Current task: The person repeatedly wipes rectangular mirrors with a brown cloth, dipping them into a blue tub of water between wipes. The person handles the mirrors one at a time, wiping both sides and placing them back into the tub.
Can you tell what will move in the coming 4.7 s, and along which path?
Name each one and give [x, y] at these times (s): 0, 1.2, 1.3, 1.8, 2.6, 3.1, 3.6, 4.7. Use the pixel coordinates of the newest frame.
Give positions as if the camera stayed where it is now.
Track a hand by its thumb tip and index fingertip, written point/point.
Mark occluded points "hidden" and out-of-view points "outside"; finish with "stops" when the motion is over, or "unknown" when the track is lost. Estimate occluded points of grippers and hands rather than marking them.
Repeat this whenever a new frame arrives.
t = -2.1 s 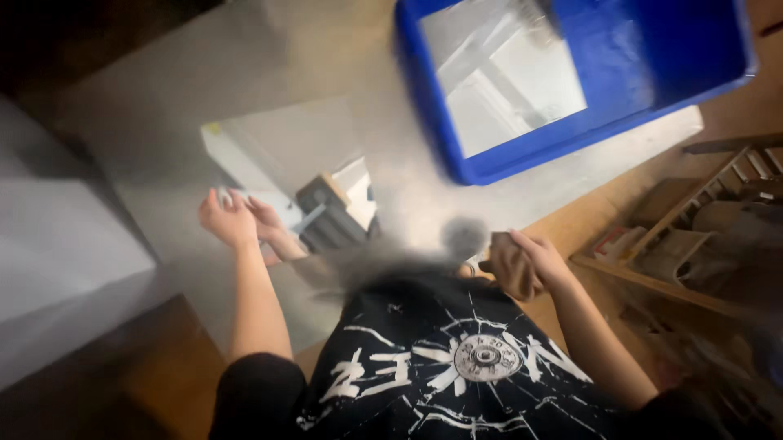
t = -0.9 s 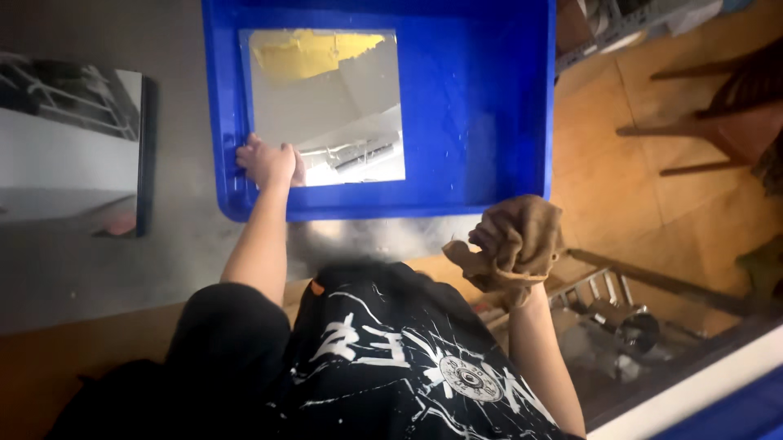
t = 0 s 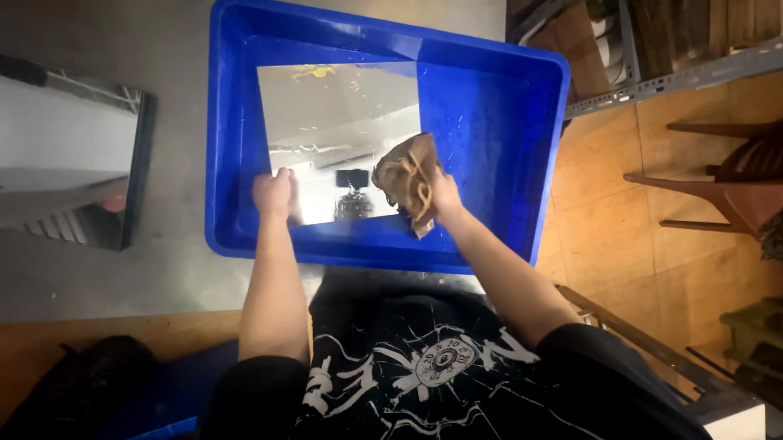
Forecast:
brown cloth: [407, 178] [464, 242] [464, 243] [460, 233] [464, 221] [472, 201] [492, 171] [376, 35]
rectangular mirror with blue striped back: [343, 142] [278, 166] [280, 165] [298, 173] [304, 135] [326, 133] [339, 124] [372, 120]
left hand: [286, 168]/[275, 176] [279, 172]/[278, 146] [277, 172]/[277, 148] [288, 158]/[287, 147] [260, 140]/[250, 141] [323, 126]/[320, 113] [340, 133]/[347, 123] [361, 171]/[370, 122]
right hand: [430, 163]/[418, 172] [489, 225]/[474, 210] [492, 228]/[474, 213] [485, 216]/[458, 209] [487, 209]/[465, 203] [492, 191]/[472, 184] [515, 168]/[500, 157] [379, 59]/[395, 37]

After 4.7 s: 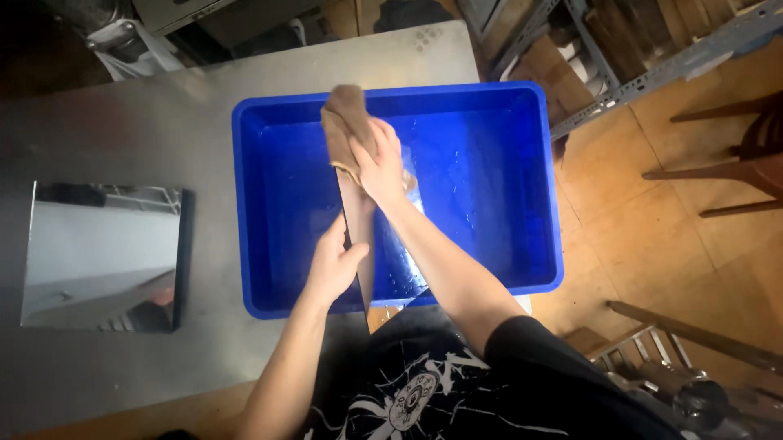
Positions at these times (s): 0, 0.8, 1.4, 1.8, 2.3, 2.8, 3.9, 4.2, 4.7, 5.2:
brown cloth: [346, 128] [386, 205] [393, 258] [394, 276] [429, 257] [335, 172] [441, 310] [468, 306] [186, 343] [325, 252]
rectangular mirror with blue striped back: [358, 208] [381, 230] [346, 232] [344, 234] [340, 232] [341, 225] [329, 281] [290, 296] [288, 377] [145, 378]
left hand: [365, 245]/[361, 202] [362, 248]/[356, 213] [347, 249]/[344, 222] [347, 243]/[371, 241] [314, 282]/[338, 261] [319, 291]/[336, 270] [275, 343]/[289, 327] [238, 385]/[243, 367] outside/[251, 413] outside
right hand: [354, 146]/[363, 124] [377, 172]/[373, 164] [392, 243]/[395, 222] [395, 256]/[397, 233] [427, 256]/[429, 231] [340, 193]/[338, 172] [436, 321]/[437, 296] [468, 304]/[465, 289] [179, 351]/[165, 323] [309, 241]/[318, 222]

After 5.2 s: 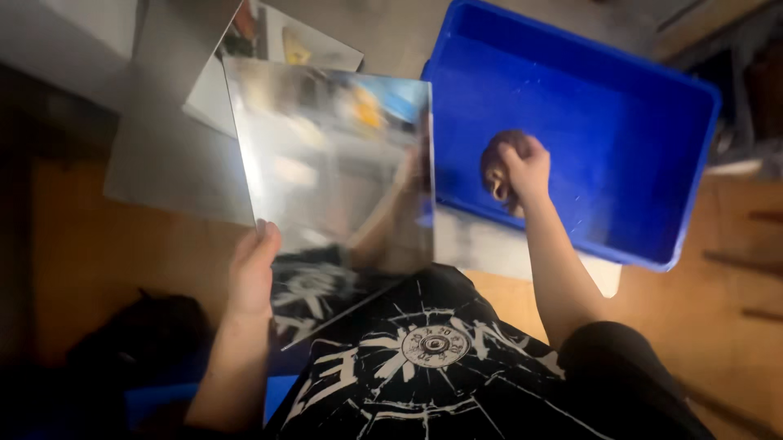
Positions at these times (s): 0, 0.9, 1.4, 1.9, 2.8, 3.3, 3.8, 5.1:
brown cloth: [502, 165] [499, 270] [487, 244] [494, 259] [431, 151] [426, 176] [419, 226] [445, 203]
rectangular mirror with blue striped back: [336, 189] [440, 216] [385, 197] [436, 169] [423, 183] [427, 165] [406, 162] [417, 145]
left hand: [270, 229]/[277, 221] [388, 150]/[430, 99] [344, 150]/[349, 132] [418, 171]/[414, 138] [403, 191]/[407, 143] [411, 164]/[411, 135] [397, 154]/[390, 132] [421, 142]/[403, 114]
right hand: [498, 146]/[508, 135] [478, 242]/[472, 221] [456, 225]/[456, 224] [495, 251]/[505, 233] [438, 140]/[449, 131] [414, 188]/[444, 162] [410, 224]/[424, 201] [422, 250]/[432, 230]

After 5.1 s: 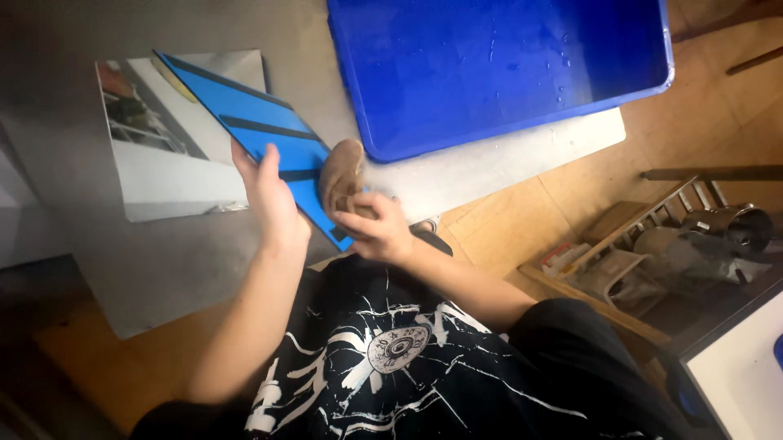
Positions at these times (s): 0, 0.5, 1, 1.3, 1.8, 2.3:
brown cloth: [343, 180] [422, 138] [369, 160] [338, 194] [288, 171] [289, 161]
rectangular mirror with blue striped back: [269, 147] [330, 119] [271, 179] [232, 178] [190, 141] [182, 132]
left hand: [265, 145]/[238, 123] [232, 154]/[223, 139] [168, 213]/[176, 208] [136, 202]/[140, 196] [118, 159]/[110, 159] [127, 151]/[109, 155]
right hand: [351, 234]/[340, 216] [411, 125]/[418, 100] [349, 133]/[349, 113] [306, 168]/[321, 158] [257, 138]/[274, 119] [267, 139]/[283, 131]

